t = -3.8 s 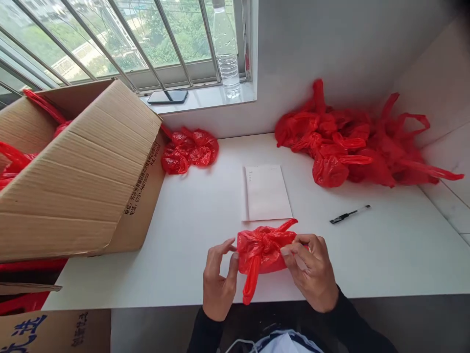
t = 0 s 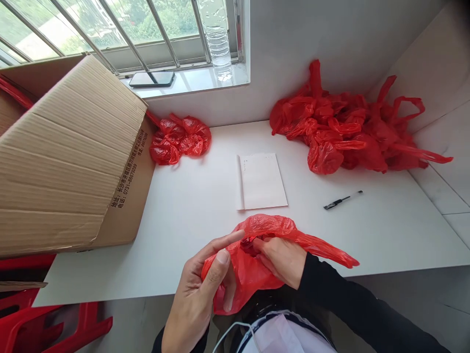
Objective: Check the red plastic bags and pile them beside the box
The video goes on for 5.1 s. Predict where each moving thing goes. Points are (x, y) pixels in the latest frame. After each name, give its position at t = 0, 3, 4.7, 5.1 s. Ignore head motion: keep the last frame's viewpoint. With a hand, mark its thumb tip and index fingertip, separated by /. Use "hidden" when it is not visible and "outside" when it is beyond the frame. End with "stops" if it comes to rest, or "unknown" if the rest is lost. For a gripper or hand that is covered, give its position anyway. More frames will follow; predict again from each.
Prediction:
red plastic bag: (253, 260) (264, 270) (270, 317) (270, 305)
right hand: (262, 252)/(252, 248) (290, 264)/(287, 275) (282, 306)/(266, 303) (298, 284)/(291, 273)

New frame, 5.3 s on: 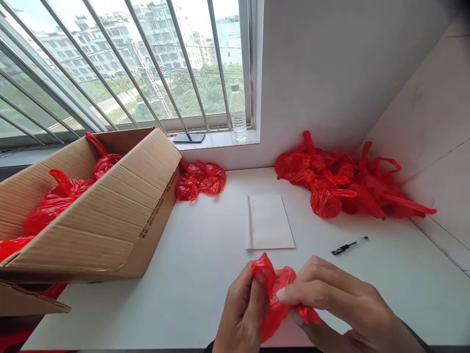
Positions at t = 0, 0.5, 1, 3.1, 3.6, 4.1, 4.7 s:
red plastic bag: (275, 299) (282, 315) (272, 306) (229, 177) stops
red plastic bag: (326, 200) (326, 200) (326, 200) (326, 200) (326, 200) (326, 200) (305, 251)
left hand: (264, 280)/(270, 288) (272, 278)/(285, 306) (260, 261)/(273, 280) (226, 172)/(219, 170) (246, 211)/(247, 206) (244, 252)/(246, 244) (262, 275)/(261, 258)
right hand: (295, 309)/(284, 304) (280, 279)/(269, 254) (279, 282)/(276, 290) unknown

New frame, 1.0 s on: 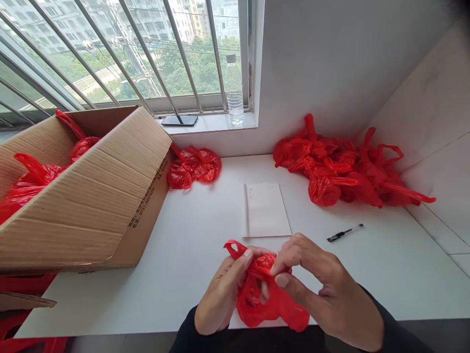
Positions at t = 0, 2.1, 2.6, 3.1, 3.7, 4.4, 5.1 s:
red plastic bag: (268, 296) (223, 165) stops
red plastic bag: (325, 188) (325, 188) (325, 188) (325, 188) (302, 241) (286, 282) (283, 293)
left hand: (256, 255)/(270, 273) (219, 160)/(212, 158) (242, 201)/(242, 196) (239, 242)/(241, 234) (257, 264)/(257, 248) (268, 281)/(273, 266) (253, 291)/(261, 274)

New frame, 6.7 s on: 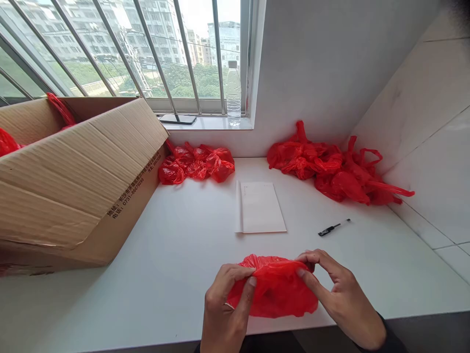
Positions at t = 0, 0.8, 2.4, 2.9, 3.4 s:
red plastic bag: (275, 287) (278, 281) (293, 274) (286, 272) (281, 271)
left hand: (253, 281)/(259, 279) (256, 275)/(257, 256) (252, 267)/(248, 257) unknown
right hand: (302, 270)/(299, 270) (302, 273)/(297, 267) (386, 346)/(325, 326) unknown

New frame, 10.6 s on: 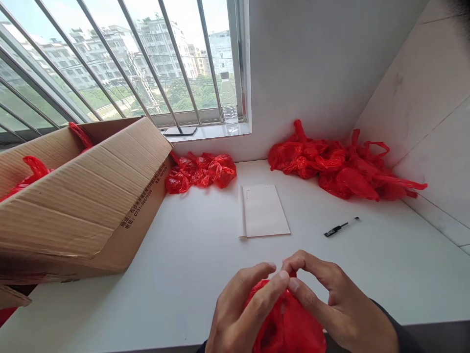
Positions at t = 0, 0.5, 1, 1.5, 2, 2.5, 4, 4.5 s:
red plastic bag: (286, 320) (281, 311) (266, 293) (266, 293) (268, 296) (270, 295) (173, 206) (172, 200)
left hand: (287, 324)/(285, 279) (246, 317)/(248, 274) (230, 321)/(230, 280) (242, 310)/(260, 296) (225, 309)/(233, 322) (231, 299)/(235, 277) (181, 214)/(168, 202) (184, 205)/(180, 193)
right hand: (290, 281)/(286, 289) (296, 264)/(295, 275) (306, 252)/(304, 253) (292, 273)/(286, 267) (305, 251)/(301, 248) (306, 253)/(302, 250) (300, 255)/(298, 249) (296, 249)/(294, 247)

